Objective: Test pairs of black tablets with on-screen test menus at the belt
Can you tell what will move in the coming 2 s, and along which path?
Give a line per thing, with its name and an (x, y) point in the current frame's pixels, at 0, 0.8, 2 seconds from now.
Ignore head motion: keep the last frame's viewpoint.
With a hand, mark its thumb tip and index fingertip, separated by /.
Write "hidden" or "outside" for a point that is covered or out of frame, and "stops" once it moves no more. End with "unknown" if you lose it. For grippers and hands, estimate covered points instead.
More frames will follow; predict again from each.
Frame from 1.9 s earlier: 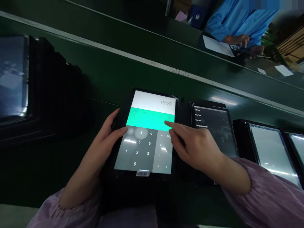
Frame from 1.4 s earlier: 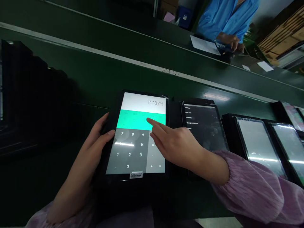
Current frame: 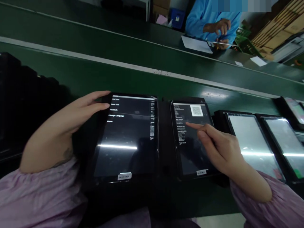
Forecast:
left hand: (111, 101)/(111, 92) (109, 103)/(109, 90) (112, 95)/(111, 84)
right hand: (199, 130)/(188, 129) (199, 141)/(191, 142) (200, 120)/(192, 127)

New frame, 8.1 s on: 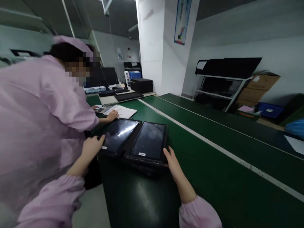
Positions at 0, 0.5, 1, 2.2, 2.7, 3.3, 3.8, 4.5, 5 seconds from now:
black tray holding two tablets: (133, 141) (181, 205) outside outside outside outside outside stops
left hand: (108, 136)/(104, 136) (132, 178)/(129, 171) outside/(185, 209) (224, 219)/(216, 198) (170, 205)/(176, 193) outside/(175, 190) (194, 209)/(187, 186) outside/(177, 192) outside/(179, 190)

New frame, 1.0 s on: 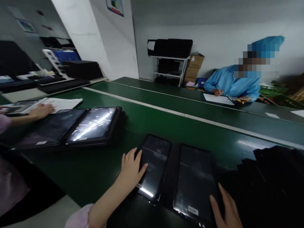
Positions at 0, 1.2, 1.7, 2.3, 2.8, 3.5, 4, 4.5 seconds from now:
black tray holding two tablets: (173, 176) (168, 175) (169, 173) (175, 165) (177, 163) stops
left hand: (144, 162)/(142, 152) (165, 143)/(163, 137) (129, 154)/(134, 147) (130, 179)/(133, 145) (144, 146)/(141, 138) (136, 168)/(136, 146) (146, 162)/(137, 144) (133, 166)/(135, 148)
right hand: (211, 197)/(214, 183) (208, 165)/(212, 156) (210, 176)/(214, 165) (215, 182)/(208, 177) (211, 195)/(204, 201) (204, 205)/(197, 213) (206, 199)/(207, 213) (190, 196)/(193, 215)

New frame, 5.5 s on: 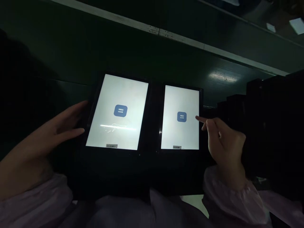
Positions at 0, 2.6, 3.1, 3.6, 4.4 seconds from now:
right hand: (205, 121)/(200, 133) (179, 126)/(169, 122) (203, 115)/(192, 122) (195, 113)/(184, 116) (137, 113)/(134, 113)

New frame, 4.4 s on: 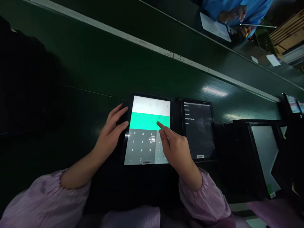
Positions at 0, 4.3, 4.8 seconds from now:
right hand: (165, 129)/(158, 127) (173, 125)/(170, 134) (171, 128)/(164, 134)

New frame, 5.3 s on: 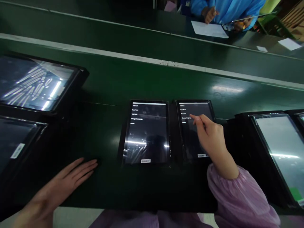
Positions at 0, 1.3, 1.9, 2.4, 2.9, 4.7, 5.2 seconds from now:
black tray holding two tablets: (20, 115) (20, 115) (20, 115) (20, 115) (20, 115) (2, 124) hidden
left hand: (74, 162)/(82, 156) (130, 113)/(127, 100) (135, 115)/(129, 99) (129, 110)/(128, 100) (132, 108)/(129, 100) outside unknown
right hand: (195, 118)/(191, 125) (187, 125)/(180, 128) (196, 114)/(193, 124) (197, 110)/(191, 115) (204, 114)/(200, 125) (209, 122)/(210, 111) (229, 107)/(205, 102)

